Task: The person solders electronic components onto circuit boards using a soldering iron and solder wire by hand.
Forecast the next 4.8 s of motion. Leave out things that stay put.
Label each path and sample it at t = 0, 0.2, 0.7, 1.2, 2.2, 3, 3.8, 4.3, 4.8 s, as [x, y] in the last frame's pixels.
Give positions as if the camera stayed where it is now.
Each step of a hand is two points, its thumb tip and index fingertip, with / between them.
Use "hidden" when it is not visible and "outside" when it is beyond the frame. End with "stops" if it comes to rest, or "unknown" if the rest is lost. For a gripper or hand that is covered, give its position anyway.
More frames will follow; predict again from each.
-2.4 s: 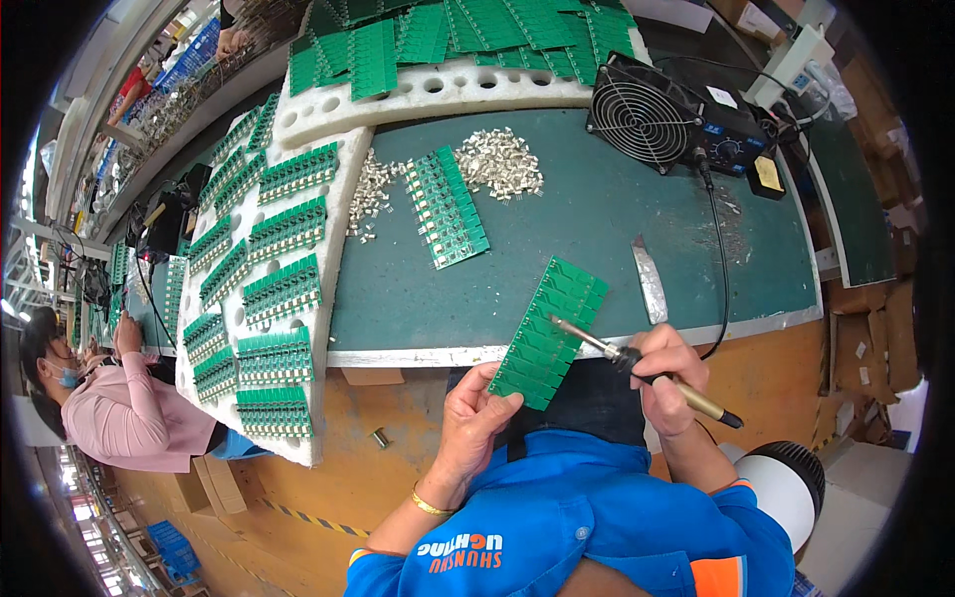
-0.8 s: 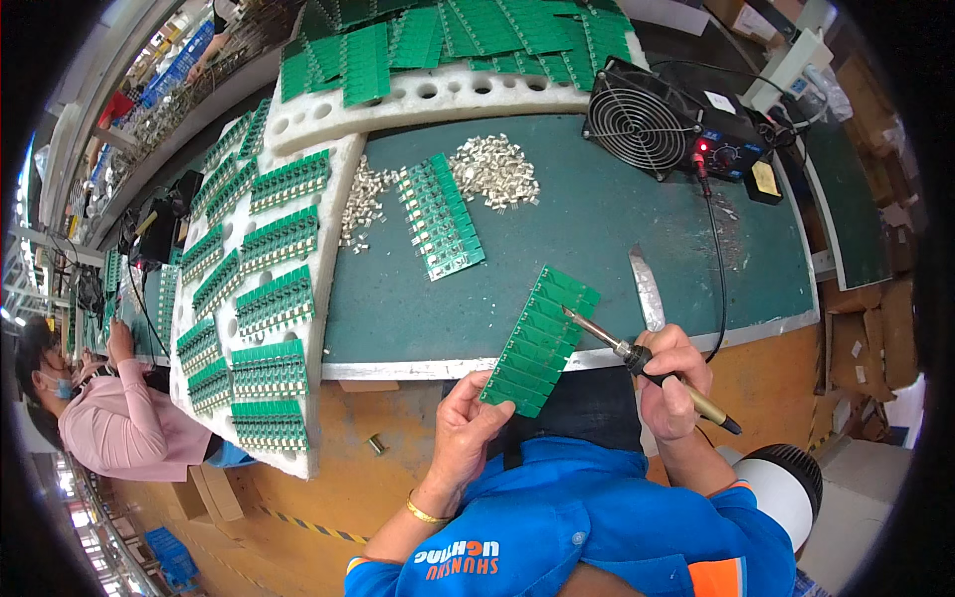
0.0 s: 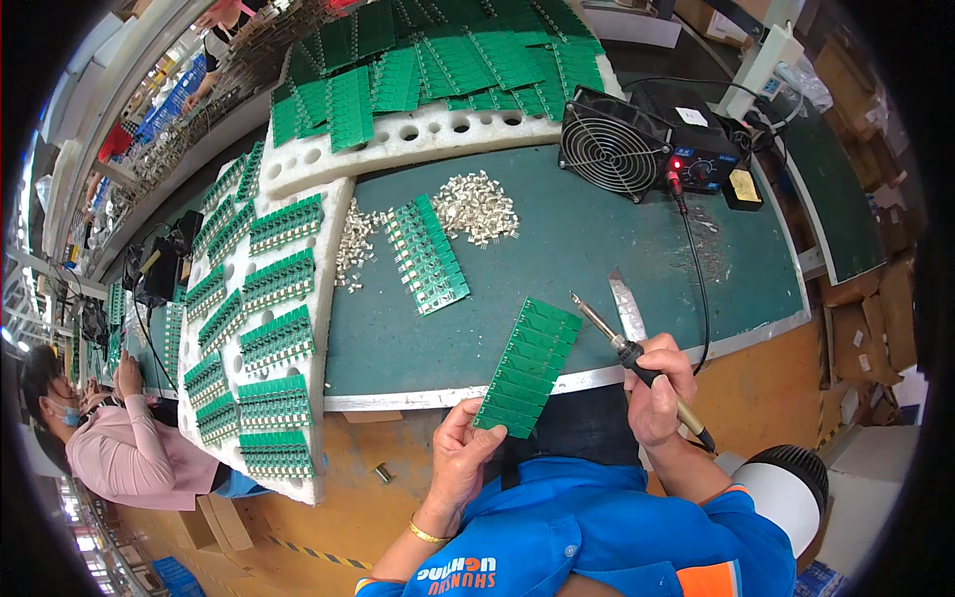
soldering iron: [633, 355] [633, 343] [627, 322] [620, 319] [570, 327] [541, 342] [489, 271] [421, 379] [316, 454]
green circuit board panel: [530, 367] [530, 362] [557, 324] [556, 308] stops
left hand: [503, 429]/[496, 400] [503, 426]/[498, 396] [529, 384]/[527, 352] [511, 428]/[527, 429] [547, 479]/[561, 484] [481, 406]/[496, 406] [427, 416]/[435, 409] [248, 490]/[252, 483] [259, 455]/[261, 460]
right hand: [660, 385]/[641, 359] [655, 378]/[637, 352] [640, 354]/[626, 330] [633, 351]/[620, 329] [553, 359]/[555, 342] [546, 376]/[529, 363] [491, 315]/[470, 295] [431, 411]/[409, 411] [346, 477]/[312, 474]

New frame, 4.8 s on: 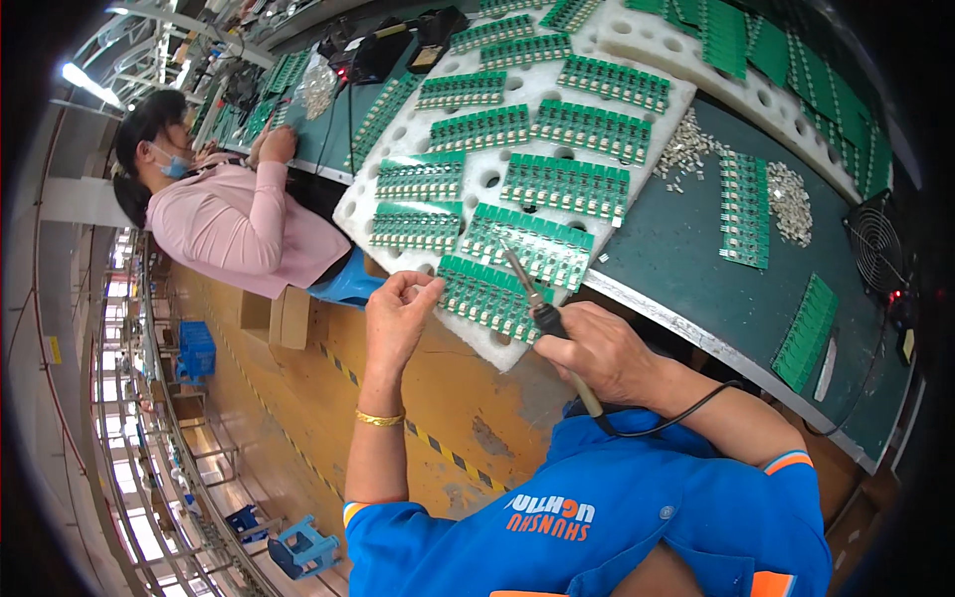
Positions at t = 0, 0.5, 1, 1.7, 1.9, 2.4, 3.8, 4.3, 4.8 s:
soldering iron: [549, 321] [537, 319] [703, 353] [836, 355] [859, 367] [767, 334] [833, 373] [819, 396] [808, 381]
green circuit board panel: [806, 333] [806, 333] [806, 333] [806, 333] [806, 333] [814, 323] [828, 328] stops
green circuit board panel: [489, 297] [475, 297] [460, 310] [568, 348] [670, 357] [717, 340] [826, 324] [792, 356] [787, 343]
silver utility knife: [827, 367] [827, 367] [827, 367] [828, 347] [846, 358] [848, 383] stops
thin solder wire: hidden hidden hidden hidden hidden hidden hidden [761, 426] [760, 405]
left hand: [435, 282]/[429, 287] [412, 285]/[400, 294] [387, 302]/[387, 303] [459, 329]/[456, 320] [566, 329]/[561, 321] [627, 313]/[618, 309] [780, 343]/[800, 333] [747, 405]/[773, 402] [741, 394]/[764, 388]
right hand: [558, 358]/[541, 342] [545, 360]/[535, 342] [685, 383]/[701, 370] [813, 376]/[829, 362] [833, 383]/[847, 367] [751, 364]/[765, 350] [799, 380]/[825, 379] [784, 395]/[813, 399] [781, 387]/[802, 387]

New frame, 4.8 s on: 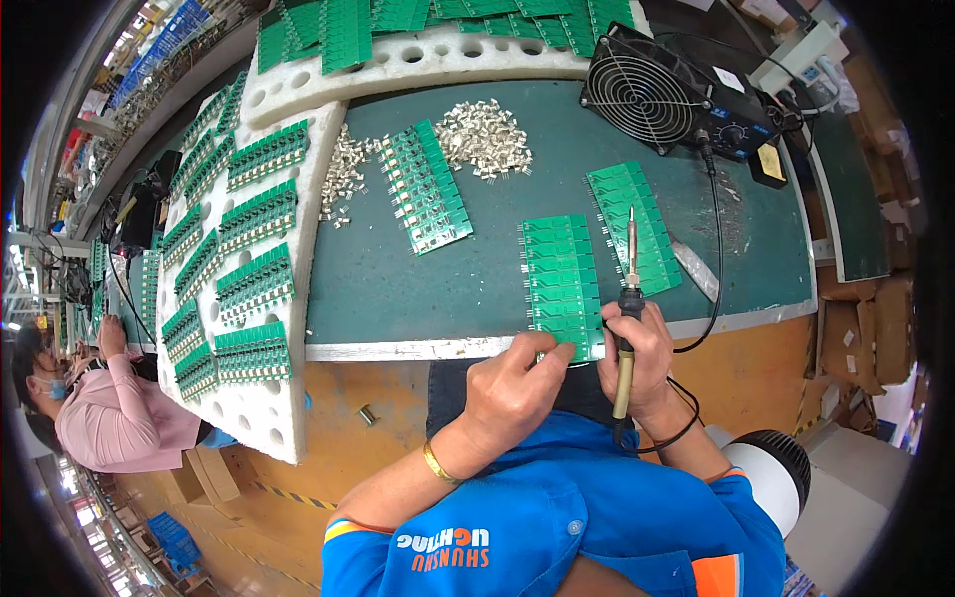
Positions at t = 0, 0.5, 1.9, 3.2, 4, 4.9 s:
soldering iron: [631, 303] [624, 302] [592, 374] [585, 262] [582, 261] [578, 269]
thin solder wire: [579, 364] [579, 359] [551, 408] [491, 254] stops
left hand: [552, 364]/[569, 347] [558, 361]/[568, 339] [544, 409]/[540, 404] [482, 258]/[477, 263] [488, 258]/[482, 262] [491, 262]/[489, 262]
right hand: [605, 325]/[617, 319] [609, 325]/[611, 315] [563, 401]/[580, 402] [587, 278]/[595, 262] [584, 276]/[591, 264] [572, 292]/[584, 270]

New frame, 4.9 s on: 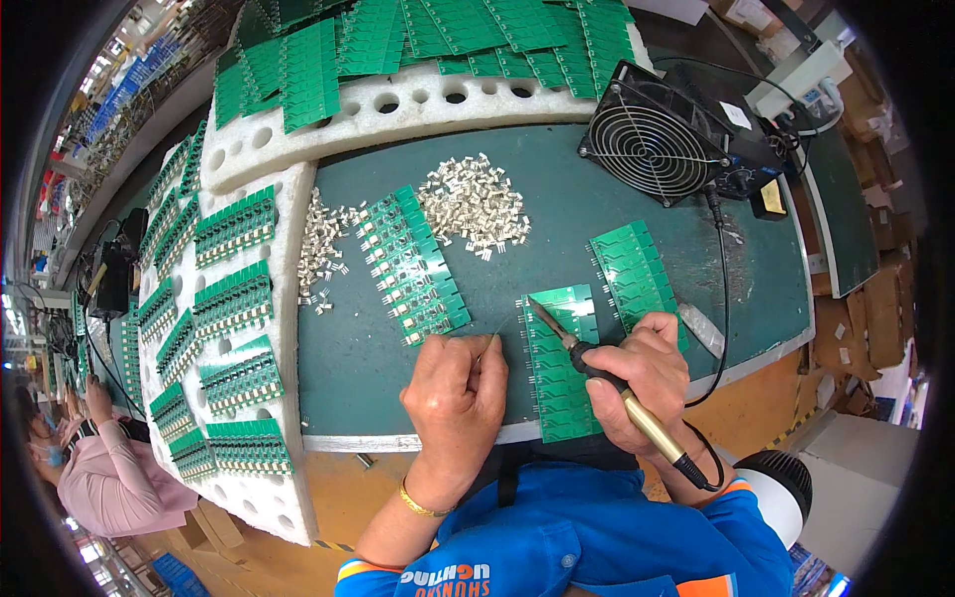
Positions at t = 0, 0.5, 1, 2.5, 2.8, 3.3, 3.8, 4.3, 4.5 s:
soldering iron: [586, 357] [586, 358] [585, 367] [587, 363] [594, 362] [610, 357] [603, 371] [596, 371] [594, 371]
thin solder wire: [492, 336] [498, 335] hidden [503, 331] [500, 335] [484, 354] [494, 345] stops
right hand: [580, 381]/[593, 358] [581, 387]/[593, 358] [574, 396]/[590, 365] [580, 397]/[592, 364] [587, 397]/[600, 363] [596, 407]/[614, 370] [615, 430]/[611, 381] [605, 424]/[604, 378] [602, 424]/[602, 378]

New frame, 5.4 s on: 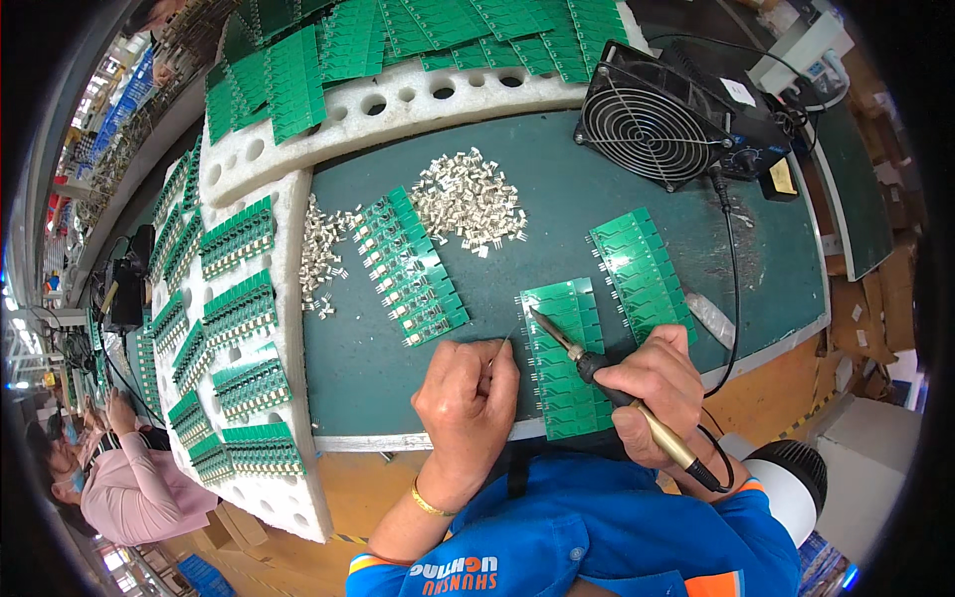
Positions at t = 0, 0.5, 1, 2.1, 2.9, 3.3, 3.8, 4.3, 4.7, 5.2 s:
soldering iron: [594, 367] [595, 370] [593, 377] [594, 368] [626, 369] [625, 358] [604, 387] [598, 384] stops
thin solder wire: [507, 339] [510, 339] hidden [505, 343] [492, 358] [479, 367] [498, 357] [505, 354] stops
right hand: [600, 423]/[605, 375] [602, 424]/[606, 379] [597, 431]/[606, 385] [594, 419]/[606, 378] [650, 439]/[636, 379] [629, 429]/[627, 371] [600, 429]/[611, 396] [596, 422]/[606, 395] stops

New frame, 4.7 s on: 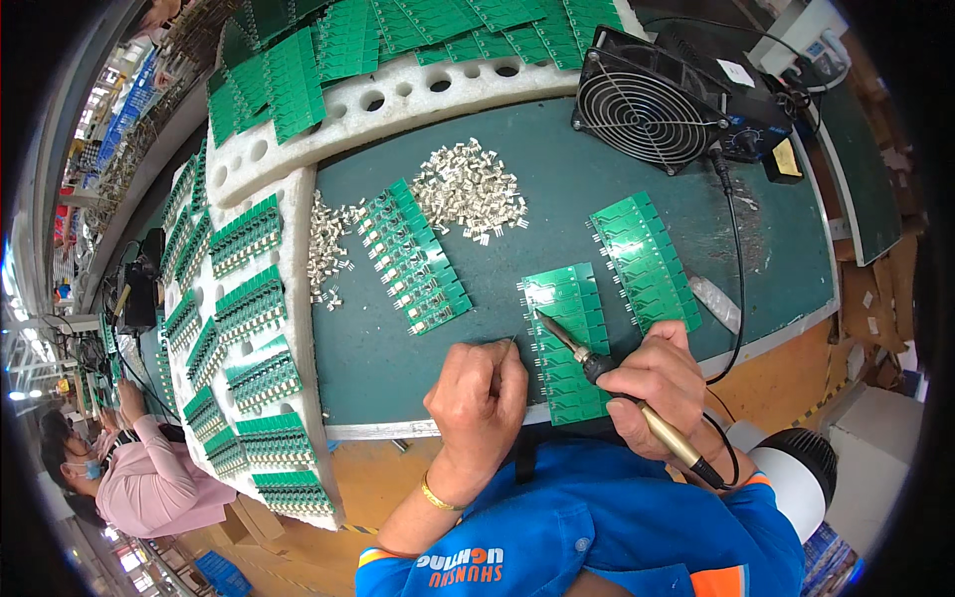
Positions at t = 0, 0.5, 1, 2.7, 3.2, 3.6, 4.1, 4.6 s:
soldering iron: [600, 369] [599, 369] [601, 369] [614, 385] [608, 384] stops
right hand: [597, 405]/[607, 382] [596, 404]/[607, 382] [596, 402]/[607, 383] [605, 429]/[619, 395] [607, 419]/[618, 393] [607, 413]/[617, 393] [607, 406]/[614, 392] [610, 400]/[614, 392]

